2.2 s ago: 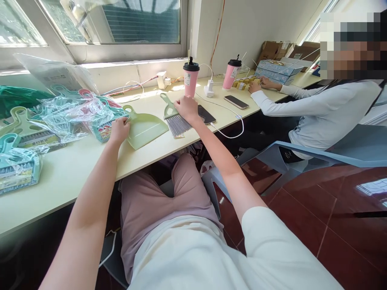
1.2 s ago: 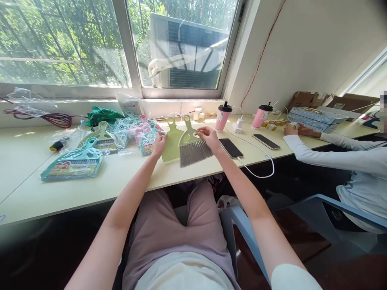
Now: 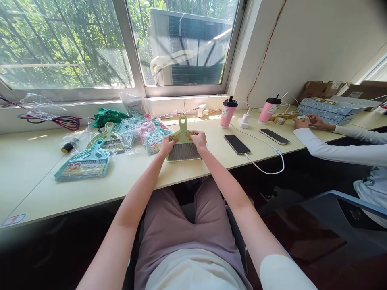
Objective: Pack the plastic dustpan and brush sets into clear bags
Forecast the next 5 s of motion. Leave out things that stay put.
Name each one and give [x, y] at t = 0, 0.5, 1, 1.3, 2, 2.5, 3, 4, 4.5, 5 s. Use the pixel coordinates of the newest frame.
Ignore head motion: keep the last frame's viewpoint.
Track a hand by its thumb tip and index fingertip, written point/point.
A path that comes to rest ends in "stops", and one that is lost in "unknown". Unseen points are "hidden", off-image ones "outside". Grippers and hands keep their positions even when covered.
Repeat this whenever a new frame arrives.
light green dustpan: [183, 141] [178, 136] [180, 135] [175, 132] [177, 132] [177, 132] [176, 132] [188, 127] [188, 128] [178, 137]
light green hand brush: [183, 144] [179, 139] [181, 138] [176, 135] [178, 134] [178, 134] [176, 133] [188, 128] [188, 129] [178, 137]
colorful printed label card: hidden [209, 154] [198, 145] [190, 139] [182, 139] [182, 139] [180, 139] [190, 133] [190, 134] [182, 140]
clear plastic bag: hidden hidden hidden hidden hidden hidden hidden [157, 139] [159, 136] [147, 135]
left hand: [179, 138]/[175, 141] [176, 137]/[173, 135] [177, 138]/[174, 131] [174, 135]/[170, 130] [178, 141]/[169, 129] [175, 141]/[170, 129] [174, 141]/[169, 129] [148, 147]/[150, 148] [172, 148]/[170, 145] [163, 143]/[160, 135]
right hand: [186, 132]/[186, 132] [205, 150]/[204, 146] unknown

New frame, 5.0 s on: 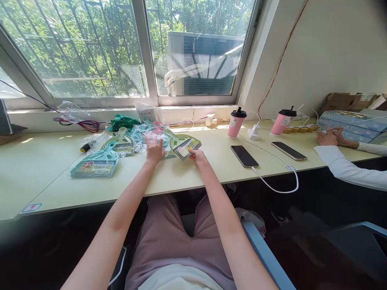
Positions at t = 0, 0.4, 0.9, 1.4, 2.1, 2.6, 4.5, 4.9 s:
light green dustpan: [183, 145] [176, 150] [174, 147] [182, 138] [183, 136] [175, 143] [171, 147] [170, 147]
light green hand brush: [183, 145] [176, 150] [174, 147] [182, 138] [183, 136] [175, 143] [172, 147] [170, 147]
colorful printed label card: [187, 148] [181, 153] [179, 150] [185, 142] [187, 142] [181, 147] [178, 150] [177, 151]
clear plastic bag: [154, 141] [146, 144] [147, 139] [146, 136] [159, 143] [152, 139] hidden [164, 145]
left hand: [168, 149]/[166, 141] [151, 145]/[153, 144] [154, 140]/[154, 132] [157, 138]/[140, 128] [171, 145]/[172, 150] [141, 133]/[160, 131] unknown
right hand: [187, 149]/[190, 148] [180, 154]/[183, 151] [178, 150]/[182, 148] [182, 144]/[186, 143] [184, 144]/[187, 144] [178, 149]/[181, 147] [177, 152]/[178, 150] [175, 154]/[177, 150]

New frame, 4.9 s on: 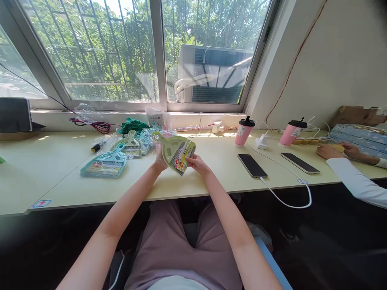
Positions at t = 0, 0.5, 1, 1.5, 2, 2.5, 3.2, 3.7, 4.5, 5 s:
light green dustpan: [177, 151] [191, 141] [205, 142] [209, 143] [200, 139] [197, 141] [198, 141] [204, 142] [198, 141] [198, 141]
light green hand brush: [178, 151] [191, 141] [205, 143] [209, 144] [200, 140] [197, 142] [198, 141] [204, 142] [198, 141] [198, 142]
colorful printed label card: [184, 156] [194, 149] [205, 149] [208, 149] [201, 146] [198, 147] [199, 147] [203, 148] [199, 147] [200, 148]
clear plastic bag: [171, 149] [190, 141] [205, 144] [209, 145] [200, 141] [197, 143] [198, 142] [203, 143] [198, 143] [198, 143]
left hand: [163, 139]/[178, 140] [179, 136]/[192, 138] [197, 149]/[197, 160] [201, 156]/[198, 158] [196, 150]/[187, 142] [189, 147]/[182, 142] [193, 149]/[184, 140] [200, 156]/[190, 143] [193, 153]/[190, 149] [193, 153]/[189, 148]
right hand: [182, 158]/[183, 155] [193, 150]/[195, 149] [205, 148]/[207, 150] [209, 147]/[211, 152] [201, 148]/[204, 148] [199, 151]/[201, 148] [199, 149]/[200, 146] [202, 149]/[205, 146] [200, 152]/[203, 150] [200, 152]/[202, 150]

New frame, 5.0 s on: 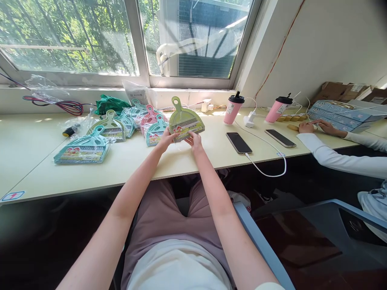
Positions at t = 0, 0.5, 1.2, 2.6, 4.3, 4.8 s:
light green dustpan: [186, 121] [186, 121] [179, 122] [193, 132] [195, 133] [191, 126]
light green hand brush: [186, 122] [186, 122] [179, 123] [193, 133] [195, 134] [191, 127]
colorful printed label card: [187, 128] [188, 129] [180, 129] [195, 139] [194, 142] [192, 134]
clear plastic bag: [186, 123] [186, 124] [179, 124] [194, 134] [195, 136] [191, 129]
left hand: [181, 134]/[176, 128] [181, 134]/[176, 128] [173, 132]/[170, 126] [189, 143]/[186, 138] [191, 141]/[188, 138] [184, 132]/[184, 132]
right hand: [188, 132]/[190, 130] [190, 131]/[191, 131] [189, 132]/[189, 135] [213, 134]/[213, 139] [200, 142]/[208, 134] [201, 136]/[201, 139]

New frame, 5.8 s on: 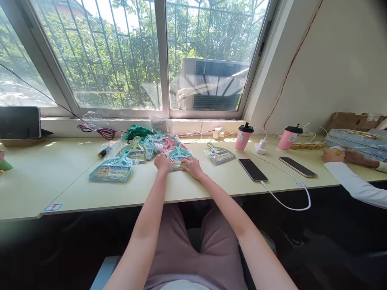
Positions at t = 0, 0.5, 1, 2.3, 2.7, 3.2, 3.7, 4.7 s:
teal dustpan: [179, 157] [184, 157] [184, 153] [190, 148] [187, 153] [198, 144] [192, 151] [197, 161]
teal hand brush: [179, 158] [184, 158] [184, 154] [191, 149] [188, 154] [199, 146] [193, 154] [230, 160]
colorful printed label card: [177, 164] [182, 163] [183, 159] [194, 156] [195, 161] [206, 153] [218, 172] [212, 176]
clear plastic bag: [178, 159] [183, 158] [183, 154] [186, 147] [163, 138] [157, 146] [153, 146] [153, 146]
right hand: [181, 168]/[180, 164] [186, 166]/[184, 166] [185, 164]/[182, 167] [192, 156]/[198, 156] [190, 159]/[196, 158] [198, 152]/[204, 153] [217, 169]/[225, 153] [229, 147]/[228, 156]

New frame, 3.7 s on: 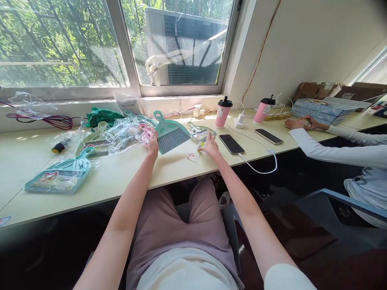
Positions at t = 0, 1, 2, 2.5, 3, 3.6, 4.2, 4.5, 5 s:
teal dustpan: [170, 134] [176, 144] [174, 138] [178, 138] [179, 140] [172, 133] [174, 136] stops
teal hand brush: [171, 137] [209, 138] [191, 145] [179, 141] [179, 143] [173, 137] stops
colorful printed label card: [197, 152] [185, 159] [185, 159] [185, 159] [185, 159] [192, 156] [172, 148] stops
left hand: [156, 130]/[157, 130] [166, 138]/[166, 142] [166, 132]/[166, 134] [173, 137]/[172, 135] [174, 139]/[173, 136] [168, 135]/[165, 130] [171, 138]/[169, 131] [171, 134]/[170, 131] [173, 145]/[169, 129]
right hand: [198, 149]/[205, 132] [208, 126]/[208, 134] [192, 132]/[198, 133] [181, 129]/[184, 124] [178, 132]/[179, 130] [201, 152]/[200, 147] [183, 143]/[184, 135] [178, 142]/[180, 136] [181, 140]/[185, 134]

